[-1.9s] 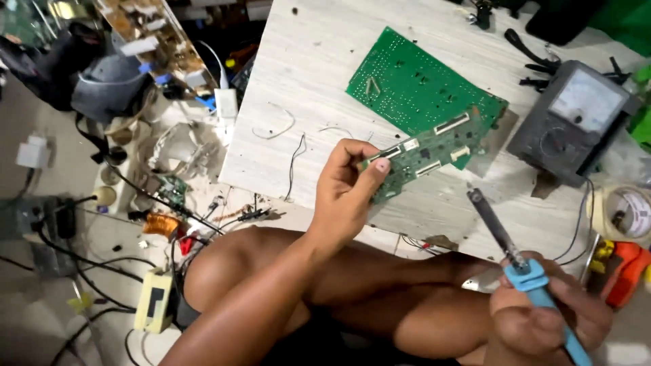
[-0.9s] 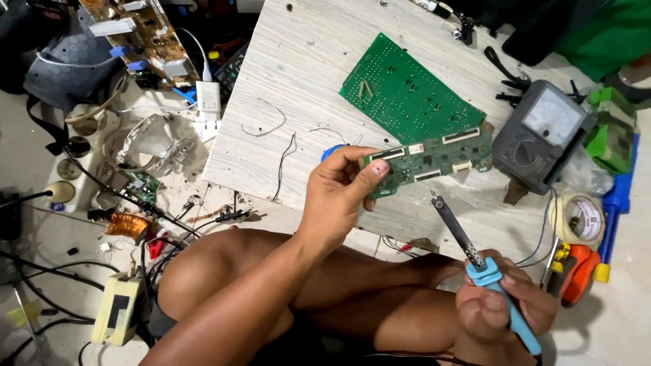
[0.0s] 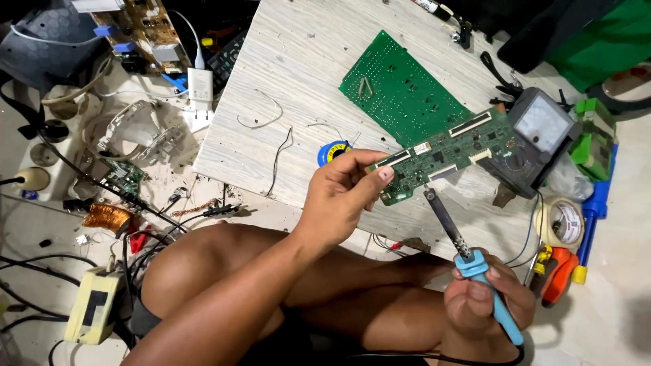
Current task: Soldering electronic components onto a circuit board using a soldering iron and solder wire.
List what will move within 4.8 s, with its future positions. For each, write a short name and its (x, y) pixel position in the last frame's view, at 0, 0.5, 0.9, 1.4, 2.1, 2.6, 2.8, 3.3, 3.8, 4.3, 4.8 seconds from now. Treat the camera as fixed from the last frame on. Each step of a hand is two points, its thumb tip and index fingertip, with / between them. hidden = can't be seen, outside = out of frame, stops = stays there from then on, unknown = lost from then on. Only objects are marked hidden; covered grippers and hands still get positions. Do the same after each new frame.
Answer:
blue-handled soldering iron: (471, 264) (470, 262) (471, 262) (471, 261) (466, 257) (481, 259) (478, 258) (479, 256) (480, 256) (481, 255) (484, 248)
narrow green circuit board with white connectors: (442, 155) (444, 158) (443, 158) (442, 160) (451, 169) (440, 157) (443, 158) (443, 160) (445, 161) (444, 160) (442, 174)
right hand: (477, 281)/(490, 277) (477, 281)/(489, 274) (479, 281)/(489, 275) (481, 281)/(491, 273) (485, 264)/(484, 259) (496, 277)/(504, 271) (490, 275)/(499, 267) (491, 273)/(499, 267) (495, 275)/(500, 267) (494, 274)/(499, 268) (506, 261)/(499, 258)

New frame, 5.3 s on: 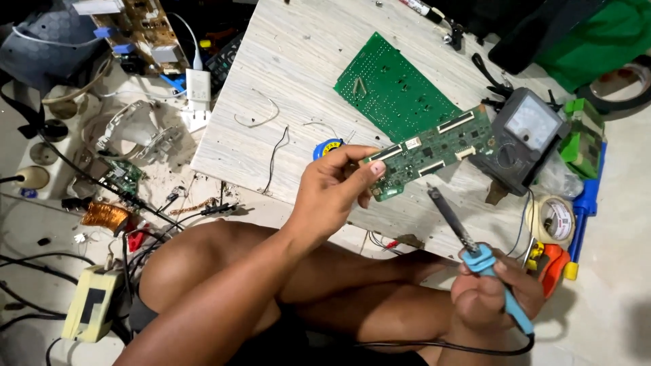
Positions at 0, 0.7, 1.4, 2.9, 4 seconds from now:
blue-handled soldering iron: (477, 258) (470, 254) (472, 253) (444, 257) (435, 255)
narrow green circuit board with white connectors: (429, 153) (433, 157) (436, 161) (421, 145) (406, 148)
left hand: (378, 167)/(380, 156) (382, 173)/(381, 160) (384, 176)/(382, 164) (380, 170)/(374, 166) (369, 169)/(363, 164)
right hand: (489, 276)/(499, 269) (481, 270)/(488, 263) (483, 270)/(491, 263) (439, 279)/(452, 269) (431, 275)/(445, 268)

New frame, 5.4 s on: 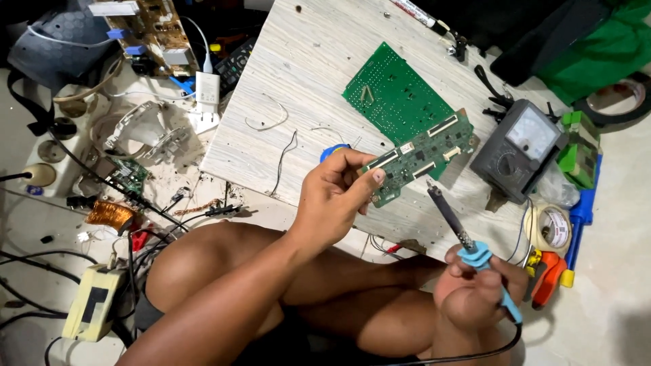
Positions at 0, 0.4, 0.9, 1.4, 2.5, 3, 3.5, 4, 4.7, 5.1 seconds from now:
blue-handled soldering iron: (474, 254) (470, 252) (470, 249) (476, 248) (485, 256) (477, 252) (477, 252) (469, 257) (459, 260) (451, 260)
narrow green circuit board with white connectors: (419, 157) (428, 162) (430, 163) (444, 172) (440, 164) (442, 167) (440, 165) (434, 162) (427, 160) (424, 157)
left hand: (378, 174)/(374, 165) (385, 179)/(383, 169) (385, 182)/(382, 170) (389, 185)/(391, 172) (386, 183)/(384, 169) (389, 184)/(387, 170) (388, 184)/(386, 171) (388, 182)/(387, 169) stops
right hand: (490, 273)/(492, 268) (486, 267)/(485, 264) (487, 264)/(487, 260) (495, 262)/(495, 259) (498, 269)/(506, 266) (491, 268)/(496, 266) (490, 267)/(495, 264) (480, 272)/(486, 267) (463, 276)/(474, 273) (455, 284)/(465, 272)

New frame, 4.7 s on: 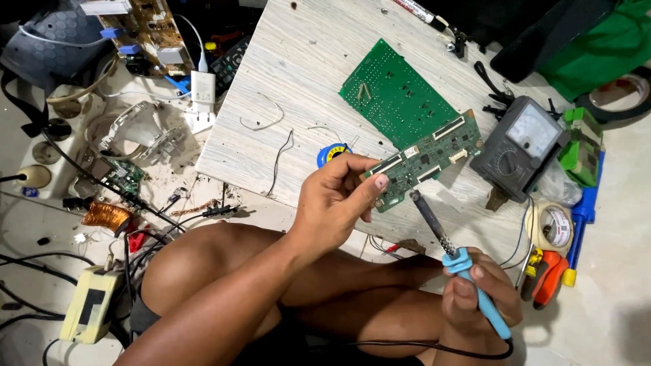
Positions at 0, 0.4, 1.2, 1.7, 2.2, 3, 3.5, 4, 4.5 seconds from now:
blue-handled soldering iron: (458, 261) (450, 262) (468, 248) (499, 247) (494, 273) (460, 240) (457, 242) (452, 242) (452, 254)
narrow green circuit board with white connectors: (424, 160) (422, 157) (391, 144) (401, 156) (407, 212) (408, 218) stops
left hand: (382, 181)/(379, 171) (381, 180)/(378, 171) (359, 164)/(353, 161) (372, 173)/(367, 172) (376, 211)/(378, 198) (406, 221)/(457, 223) (390, 219)/(436, 217) (383, 212)/(420, 203) (402, 217)/(378, 208)
right hand: (462, 278)/(473, 275) (453, 287)/(464, 274) (474, 268)/(484, 264) (520, 260)/(506, 269) (511, 298)/(512, 280) (484, 249)/(471, 241) (476, 254)/(473, 243) (465, 258)/(471, 243) (463, 275)/(464, 262)

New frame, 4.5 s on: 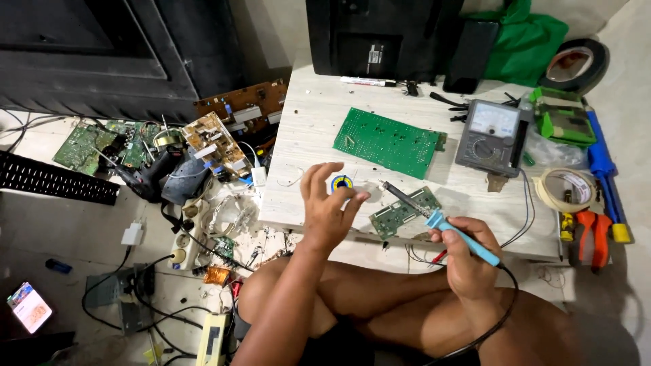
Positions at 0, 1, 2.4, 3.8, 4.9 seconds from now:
blue-handled soldering iron: (436, 221) (432, 221) (471, 221) (464, 214) (455, 213)
left hand: (367, 193)/(355, 196) (335, 183)/(346, 168) (385, 209)/(379, 197) (385, 188)/(379, 185) (360, 178)/(351, 183)
right hand: (449, 233)/(450, 224) (438, 241)/(443, 226) (483, 235)/(491, 231) (487, 215)/(475, 225) (469, 222)/(474, 219)

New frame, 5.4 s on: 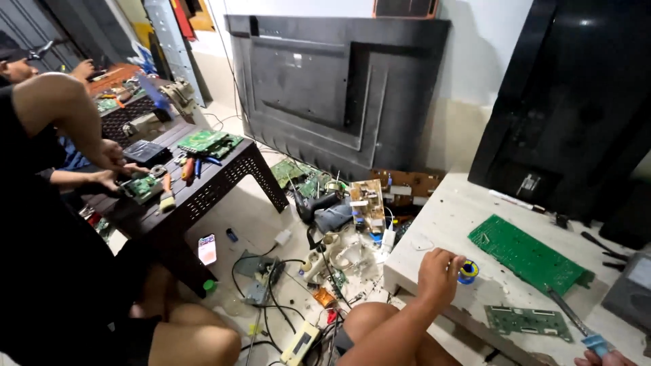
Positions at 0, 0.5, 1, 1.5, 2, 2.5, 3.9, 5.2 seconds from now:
blue-handled soldering iron: (600, 356) (613, 358) outside outside outside outside outside outside
narrow green circuit board with white connectors: (527, 322) (527, 322) (527, 322) (527, 322) (527, 322) (532, 327) (575, 342) (574, 341)
left hand: (462, 256)/(462, 260) (450, 262)/(451, 267) (448, 268)/(456, 261) outside (548, 347)/(530, 325) (502, 347)/(505, 308) (520, 341)/(531, 309) (519, 333)/(532, 305)

